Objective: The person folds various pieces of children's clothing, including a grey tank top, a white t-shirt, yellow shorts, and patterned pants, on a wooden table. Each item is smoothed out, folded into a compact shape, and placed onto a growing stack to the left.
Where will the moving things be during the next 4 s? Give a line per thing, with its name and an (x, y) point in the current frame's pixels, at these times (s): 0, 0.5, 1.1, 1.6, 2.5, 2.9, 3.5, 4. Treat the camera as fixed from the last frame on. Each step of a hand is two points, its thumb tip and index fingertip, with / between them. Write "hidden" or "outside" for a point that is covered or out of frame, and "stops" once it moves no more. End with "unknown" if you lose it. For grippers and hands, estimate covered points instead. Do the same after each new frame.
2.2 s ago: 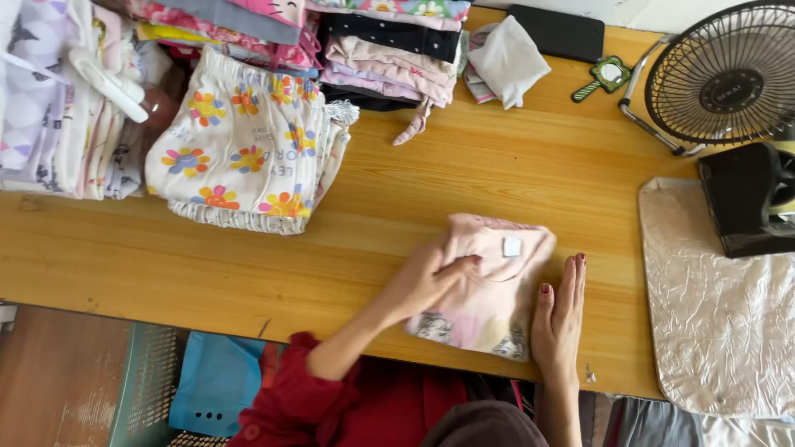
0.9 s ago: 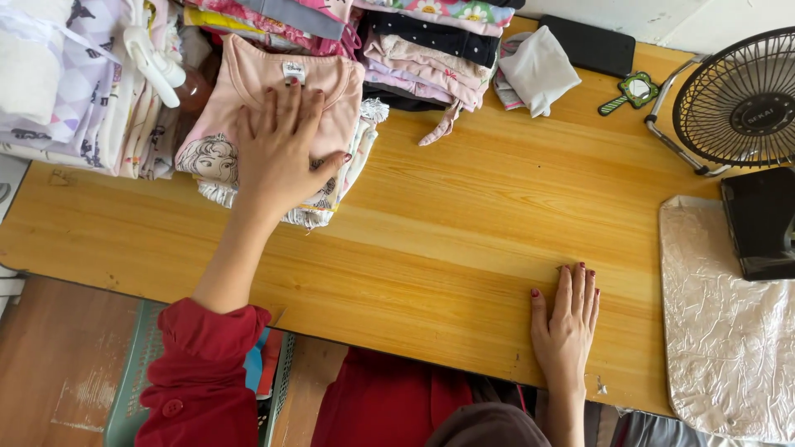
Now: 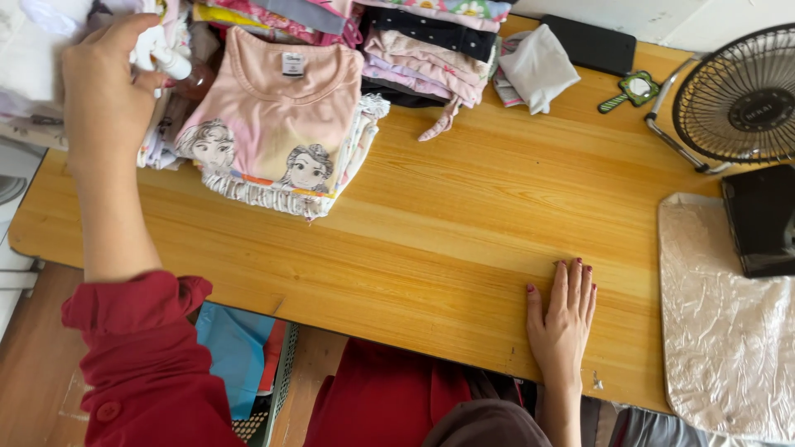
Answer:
grey leggings with pink stripe: (652, 430) (652, 430) (652, 430) outside outside outside outside (627, 311)
left hand: (160, 78)/(152, 20) (492, 277)/(500, 226) (675, 426)/(708, 371) (681, 427)/(716, 374) (686, 438)/(720, 397) outside (542, 385)/(553, 377) (457, 257)/(453, 229)
right hand: (534, 287)/(566, 263) (564, 343)/(586, 307) (684, 444)/outside outside/(753, 441) outside outside outside outside

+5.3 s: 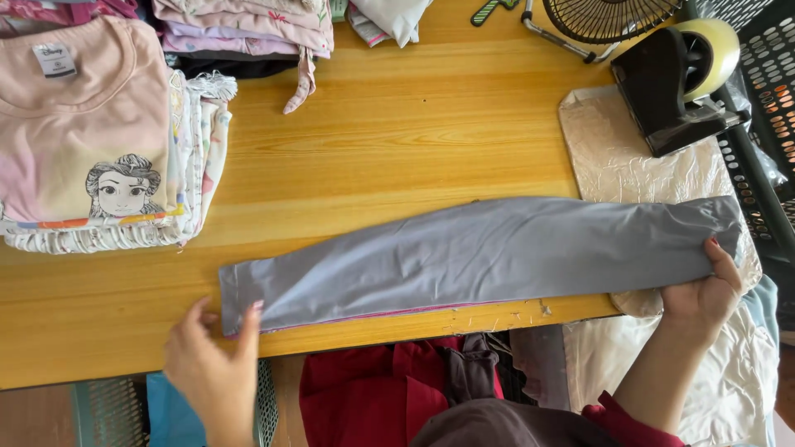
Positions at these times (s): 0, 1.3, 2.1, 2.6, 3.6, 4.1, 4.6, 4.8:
grey leggings with pink stripe: (484, 255) (589, 246) (538, 256) (488, 272) (481, 255) (465, 246) (50, 114) (64, 142)
left hand: (253, 309)/(209, 304) (472, 248)/(472, 213) (422, 298)/(418, 286) (437, 313)/(450, 266) (422, 317)/(413, 308) (422, 320)/(402, 306) outside outside
right hand: (713, 242)/(711, 227) (680, 264)/(694, 245) (464, 350)/(455, 297) (534, 245)/(520, 236) (517, 212)/(531, 190) (478, 227)/(487, 202) (91, 17)/(99, 15) (94, 57)/(104, 61)

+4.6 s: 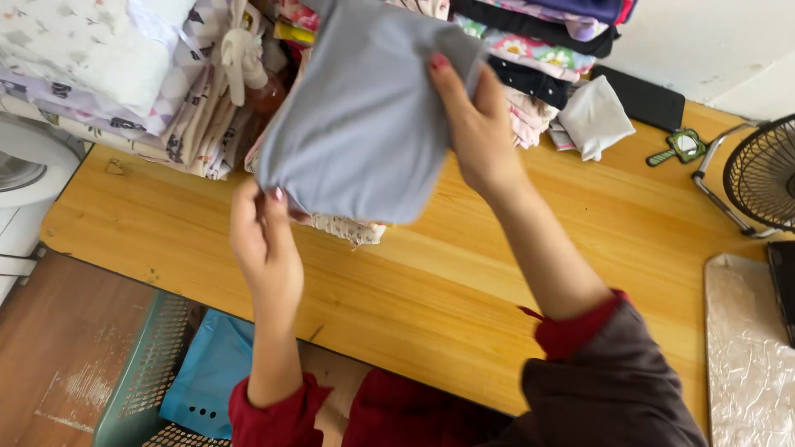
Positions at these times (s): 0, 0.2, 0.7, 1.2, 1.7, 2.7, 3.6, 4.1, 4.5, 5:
grey leggings with pink stripe: (366, 114) (335, 127) (342, 120) (331, 153) (341, 131) stops
white top with necklace print: outside outside outside outside outside outside outside outside outside (631, 341)
left hand: (276, 194)/(279, 180) (259, 173)/(257, 160) (398, 141)/(339, 83) (390, 190)/(339, 125) (260, 175)/(242, 165) (318, 211)/(318, 198) outside outside outside (490, 232)/(498, 211)
right hand: (441, 69)/(432, 65) (391, 82)/(385, 84) (404, 94)/(403, 115) (336, 121)/(317, 91) (367, 140)/(362, 115) (439, 317)/(456, 259) outside outside outside (767, 289)/(778, 275)

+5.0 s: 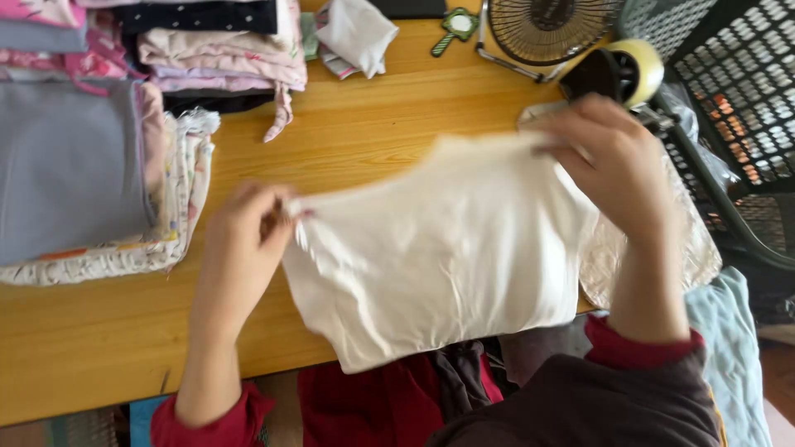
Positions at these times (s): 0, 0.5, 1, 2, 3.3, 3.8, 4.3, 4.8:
white top with necklace print: (441, 255) (394, 212) (383, 191) (373, 186) (412, 216) (419, 216) (420, 246) (432, 243)
left hand: (296, 215)/(291, 191) (344, 220)/(298, 170) (293, 286)/(310, 271) (283, 252)/(267, 215) (343, 285)/(332, 270) (323, 203)/(321, 176) (319, 271)/(336, 241) (349, 275)/(352, 249)
right hand: (546, 146)/(549, 130) (453, 186)/(460, 144) (499, 251)/(483, 230) (497, 192)/(501, 177) (516, 213)/(517, 200) (482, 144)/(473, 130) (515, 213)/(496, 191) (531, 189)/(540, 185)

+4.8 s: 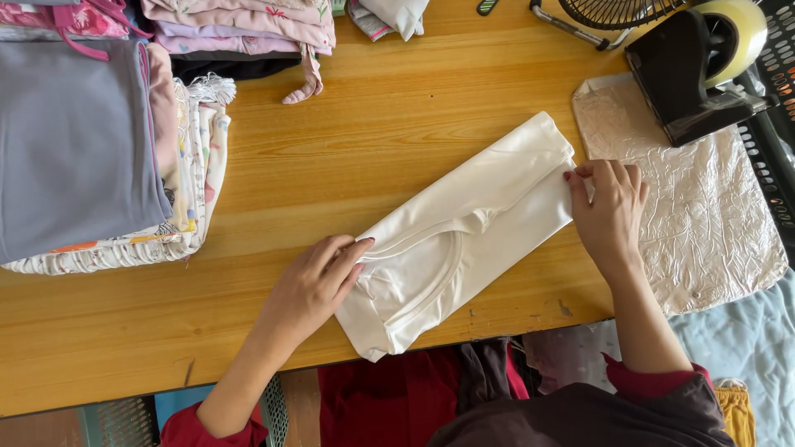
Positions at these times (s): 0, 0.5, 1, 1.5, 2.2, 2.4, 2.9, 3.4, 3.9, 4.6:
white top with necklace print: (457, 236) (463, 232) (459, 242) (446, 239) (438, 236) (432, 235) (440, 237) (461, 214) (449, 196) (403, 238)
left hand: (365, 270)/(368, 241) (363, 283)/(375, 251) (428, 277)/(434, 254) (455, 228)/(465, 214) (444, 200)/(442, 178) (456, 232)/(455, 200) (358, 306)/(389, 285) (415, 197)/(423, 194) (408, 183)/(399, 168) (401, 225)/(406, 192)
right hand: (572, 177)/(581, 173) (514, 210)/(534, 158) (555, 155)/(564, 145) (523, 138)/(528, 130) (477, 132)/(476, 121) (495, 123)/(493, 113) (451, 355)/(412, 312) (507, 203)/(476, 197) (506, 202)/(484, 201) (505, 236)/(493, 231)

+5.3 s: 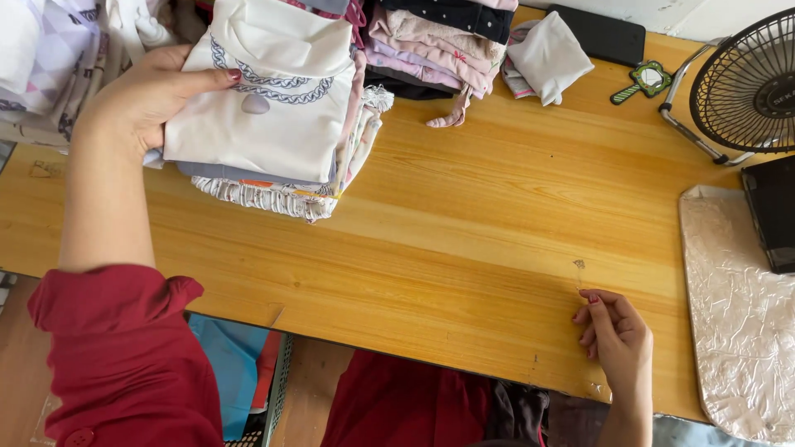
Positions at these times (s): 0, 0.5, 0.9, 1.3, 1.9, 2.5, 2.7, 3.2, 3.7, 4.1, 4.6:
white top with necklace print: (263, 93) (277, 95) (278, 81) stops
mustard yellow shorts: outside outside outside outside outside outside (637, 297) (577, 266) (633, 205) (584, 225) (554, 244)
left hand: (230, 84)/(234, 72) (332, 130)/(285, 74) (504, 316)/(506, 255) (624, 431)/(638, 349) (616, 424)/(634, 350) (592, 383)/(609, 356) (513, 298)/(504, 245) (500, 208)/(492, 148) (506, 228)/(520, 238) (485, 252)/(488, 240) (495, 204)/(491, 187)
right hand: (595, 300)/(582, 295) (570, 302)/(597, 273) (555, 322)/(581, 284) (668, 438)/(701, 421) outside outside (769, 383)/(763, 348) (632, 253)/(668, 210) (696, 254)/(689, 241) (621, 312)/(615, 291) (524, 361)/(530, 317)

